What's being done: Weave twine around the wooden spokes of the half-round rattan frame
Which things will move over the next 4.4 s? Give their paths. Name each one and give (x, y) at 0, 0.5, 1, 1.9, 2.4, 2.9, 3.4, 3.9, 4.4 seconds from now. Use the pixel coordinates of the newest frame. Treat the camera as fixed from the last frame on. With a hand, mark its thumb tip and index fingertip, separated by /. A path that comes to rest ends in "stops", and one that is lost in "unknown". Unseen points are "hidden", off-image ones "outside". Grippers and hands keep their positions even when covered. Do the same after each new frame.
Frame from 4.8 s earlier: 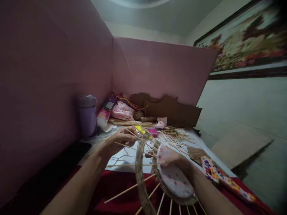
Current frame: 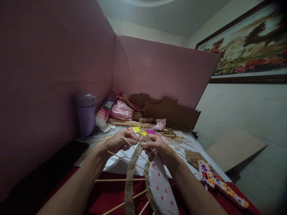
half-round spoked frame with dotted fabric center: (148, 177) (147, 183) (147, 179) (149, 180) (147, 180) (147, 180) (146, 179) stops
strand of jute twine: (129, 147) (124, 146) (123, 139) (134, 141) (137, 141) (137, 142) (138, 141) stops
left hand: (139, 142)/(135, 142) (135, 141)/(132, 142) (133, 133)/(128, 135) (146, 142)/(138, 143) (145, 147)/(137, 148) (142, 145)/(139, 143) (142, 138)/(140, 141) (142, 138)/(139, 140) (141, 138)/(139, 139)
right hand: (142, 145)/(140, 141) (142, 145)/(141, 142) (142, 146)/(141, 142) (142, 150)/(140, 144) (143, 147)/(141, 142) (142, 147)/(140, 143) (143, 145)/(141, 141) (142, 145)/(142, 141) (147, 133)/(143, 138)

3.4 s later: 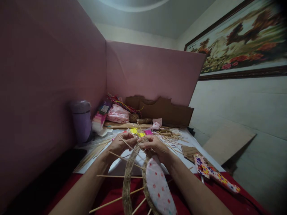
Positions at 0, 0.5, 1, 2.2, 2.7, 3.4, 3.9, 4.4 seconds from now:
half-round spoked frame with dotted fabric center: (145, 177) (145, 178) (144, 177) (144, 176) (138, 167) (144, 136) (123, 118) (114, 118)
strand of jute twine: (135, 142) (135, 141) (136, 140) (137, 140) hidden hidden (154, 153) (151, 154)
right hand: (140, 146)/(139, 142) (139, 146)/(139, 142) (143, 133)/(140, 139) (142, 136)/(143, 140) (151, 129)/(152, 131) (175, 123)/(173, 125) (160, 126)/(158, 131) (151, 134)/(152, 132)

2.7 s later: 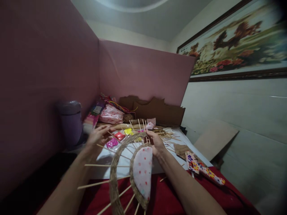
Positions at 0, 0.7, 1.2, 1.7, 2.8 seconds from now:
half-round spoked frame with dotted fabric center: (132, 168) (138, 137) (115, 119) (106, 119) (129, 123)
right hand: (145, 130)/(145, 132) (168, 123)/(166, 125) (153, 126)/(151, 131) (144, 135)/(145, 132) (153, 134)/(153, 137)

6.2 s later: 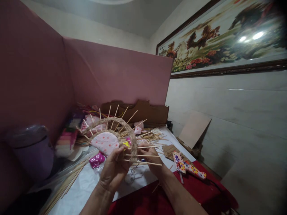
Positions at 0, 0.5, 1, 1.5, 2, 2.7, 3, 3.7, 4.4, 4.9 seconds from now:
half-round spoked frame with dotted fabric center: (110, 137) (107, 138) (113, 141) (109, 138) (104, 137) (104, 136) (104, 136) (112, 137) stops
strand of jute twine: (140, 170) (141, 171) (145, 172) (146, 172) (154, 166) (159, 152) (159, 154) (149, 155) (145, 160) (143, 160)
right hand: (136, 149)/(137, 153) (136, 151)/(138, 154) (138, 151)/(141, 155) (139, 152)/(142, 156) (147, 152)/(149, 154) (158, 146)/(160, 152) (157, 150)/(160, 155) (150, 149)/(152, 152) (145, 152)/(150, 156) (146, 157)/(142, 145)

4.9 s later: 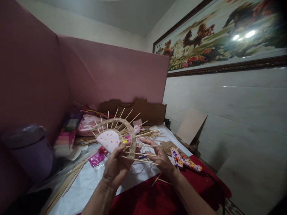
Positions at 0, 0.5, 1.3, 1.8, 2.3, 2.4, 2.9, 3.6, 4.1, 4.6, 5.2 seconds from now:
half-round spoked frame with dotted fabric center: (113, 135) (111, 135) (107, 134) (109, 134) (110, 133) (110, 133) (110, 133) (111, 133) (108, 135) (104, 135) (104, 136)
strand of jute twine: (142, 156) (138, 161) (139, 161) (139, 161) (140, 161) (140, 161) (140, 161) (140, 161) (151, 157) (144, 167) (134, 172)
left hand: (126, 147)/(130, 142) (125, 146)/(129, 142) (134, 149)/(136, 144) (134, 147)/(137, 145) (135, 147)/(136, 140) (135, 146)/(136, 141) (134, 146)/(136, 141) (135, 147)/(135, 140) (132, 147)/(134, 143) (131, 146)/(132, 141) (131, 146)/(130, 140)
right hand: (145, 153)/(141, 142) (138, 155)/(140, 160) (139, 155)/(138, 156) (139, 157)/(137, 157) (141, 157)/(138, 158) (141, 158)/(139, 158) (141, 158)/(139, 158) (143, 158)/(140, 158) (153, 156)/(154, 158) (148, 170)/(148, 176) (137, 177)/(136, 186)

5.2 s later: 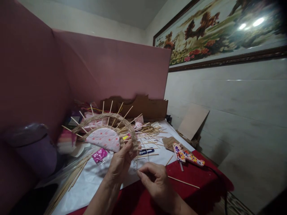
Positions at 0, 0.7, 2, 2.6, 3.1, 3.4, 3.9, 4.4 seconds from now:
half-round spoked frame with dotted fabric center: (105, 133) (111, 135) (113, 135) (117, 135) (120, 133) (121, 133) (119, 132) (120, 130)
strand of jute twine: (137, 167) (142, 161) (155, 154) (154, 148) (148, 146) (149, 144) (153, 143) (154, 142)
left hand: (133, 143)/(132, 136) (131, 143)/(133, 139) (135, 145)/(136, 141) (137, 146)/(139, 143) (140, 148)/(143, 146) (140, 148)/(143, 145) (138, 147)/(140, 144) (141, 147)/(142, 145)
right hand: (140, 173)/(140, 181) (146, 165)/(145, 172) (161, 152)/(158, 151) (158, 146)/(157, 147) (149, 142)/(146, 144) (146, 142)/(144, 144) (154, 140)/(156, 143) (156, 140)/(157, 144)

